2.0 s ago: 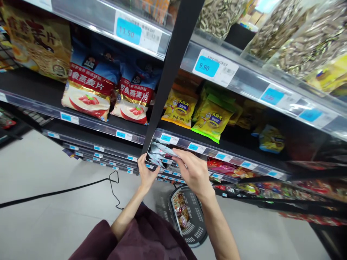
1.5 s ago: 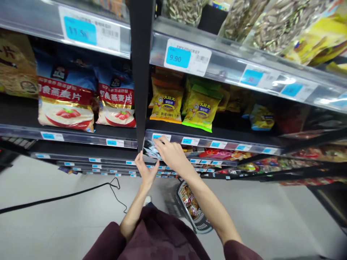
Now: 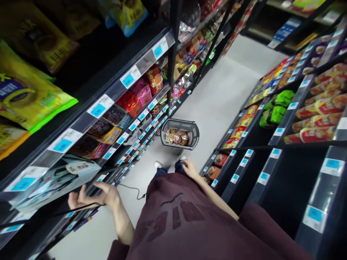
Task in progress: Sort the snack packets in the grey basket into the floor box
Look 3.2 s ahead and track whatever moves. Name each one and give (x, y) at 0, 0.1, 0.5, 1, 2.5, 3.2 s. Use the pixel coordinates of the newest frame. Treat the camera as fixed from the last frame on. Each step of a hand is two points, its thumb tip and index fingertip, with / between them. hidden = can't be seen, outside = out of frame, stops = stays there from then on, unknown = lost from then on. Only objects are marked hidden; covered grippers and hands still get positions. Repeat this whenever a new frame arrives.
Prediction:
right hand: (179, 164)/(180, 163) (183, 162)/(184, 161) (206, 152)/(207, 151) (203, 149)/(205, 147) (198, 141)/(202, 141) (196, 136)/(199, 135)

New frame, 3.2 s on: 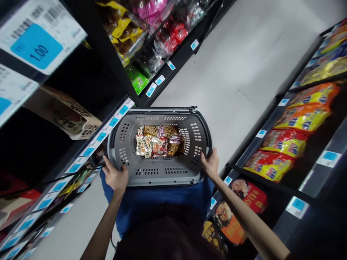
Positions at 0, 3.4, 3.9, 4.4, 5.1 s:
grey shopping basket: (159, 146) (162, 145) (167, 147) stops
red-topped clear snack packet: hidden hidden hidden (164, 153) (180, 139)
left hand: (123, 165)/(102, 157) (170, 138)/(169, 132) (172, 137)/(171, 134) (165, 137)/(166, 134) (165, 133)/(170, 132)
right hand: (202, 152)/(208, 148) (173, 162)/(174, 156) unknown

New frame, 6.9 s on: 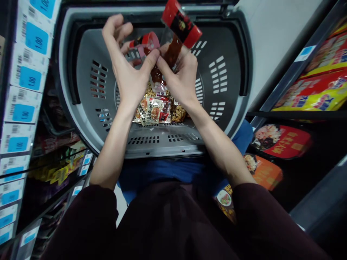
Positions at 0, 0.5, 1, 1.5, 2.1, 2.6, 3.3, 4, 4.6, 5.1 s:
red-topped clear snack packet: (150, 56) (143, 64) (133, 68) (124, 68) (136, 52) (82, 59) outside hidden hidden hidden
red-topped clear snack packet: (177, 35) (170, 51) (164, 63) (159, 66) (175, 51) (154, 75) (149, 67) (149, 71) (124, 121) (114, 140)
left hand: (160, 48)/(126, 22) (128, 32)/(139, 49) (111, 32)/(128, 61) (88, 37)/(110, 49) (136, 42)/(136, 41) (57, 38)/(91, 49) outside unknown
right hand: (155, 46)/(158, 59) (141, 72)/(155, 76) (138, 82)/(148, 83) (139, 82)/(146, 84) (147, 66)/(157, 71) (144, 82)/(158, 84) (148, 76)/(158, 77) (148, 83)/(155, 83) (127, 129)/(132, 120) (120, 143)/(118, 135)

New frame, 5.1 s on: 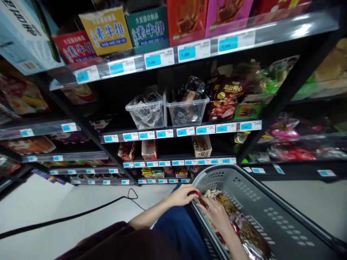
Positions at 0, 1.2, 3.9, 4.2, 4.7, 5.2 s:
red-topped clear snack packet: (200, 198) (128, 146) hidden hidden hidden hidden
red-topped clear snack packet: hidden hidden hidden (230, 214) (218, 191) (223, 192)
left hand: (198, 196)/(200, 195) (138, 142)/(137, 139) (208, 197)/(206, 193) (207, 195)/(212, 188) (208, 193)/(209, 194) (206, 193)/(210, 189)
right hand: (201, 203)/(200, 199) (210, 200)/(211, 200) (238, 216)/(243, 216) (227, 200)/(228, 201) (225, 189)/(218, 189) (224, 189)/(222, 190)

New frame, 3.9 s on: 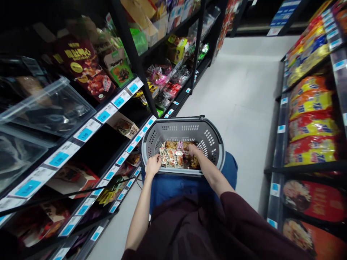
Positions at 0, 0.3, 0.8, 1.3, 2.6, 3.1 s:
red-topped clear snack packet: hidden (178, 151) (164, 148) (166, 146) (157, 157) (83, 221)
left hand: (163, 158)/(161, 157) (162, 157)/(161, 151) (161, 156)/(162, 156) (160, 158)/(160, 153) (158, 156)/(155, 152) (89, 207)/(87, 208)
right hand: (181, 148)/(183, 146) (172, 147)/(173, 147) (165, 143)/(163, 147) (165, 143)/(165, 145) (157, 161)/(160, 157) (161, 165)/(162, 168)

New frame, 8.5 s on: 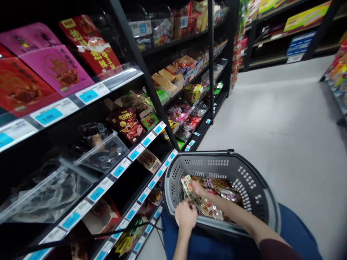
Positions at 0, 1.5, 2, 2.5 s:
cream snack packet: (188, 186) (198, 162) (199, 162) (203, 168)
cream snack packet: hidden (217, 182) (224, 206) (218, 208)
left hand: (190, 204)/(191, 205) (193, 162)/(194, 159) (196, 164)/(198, 158) (203, 167)/(202, 164)
right hand: (186, 186)/(188, 184) (227, 180)/(224, 179) (223, 204)/(223, 201) (207, 174)/(207, 170)

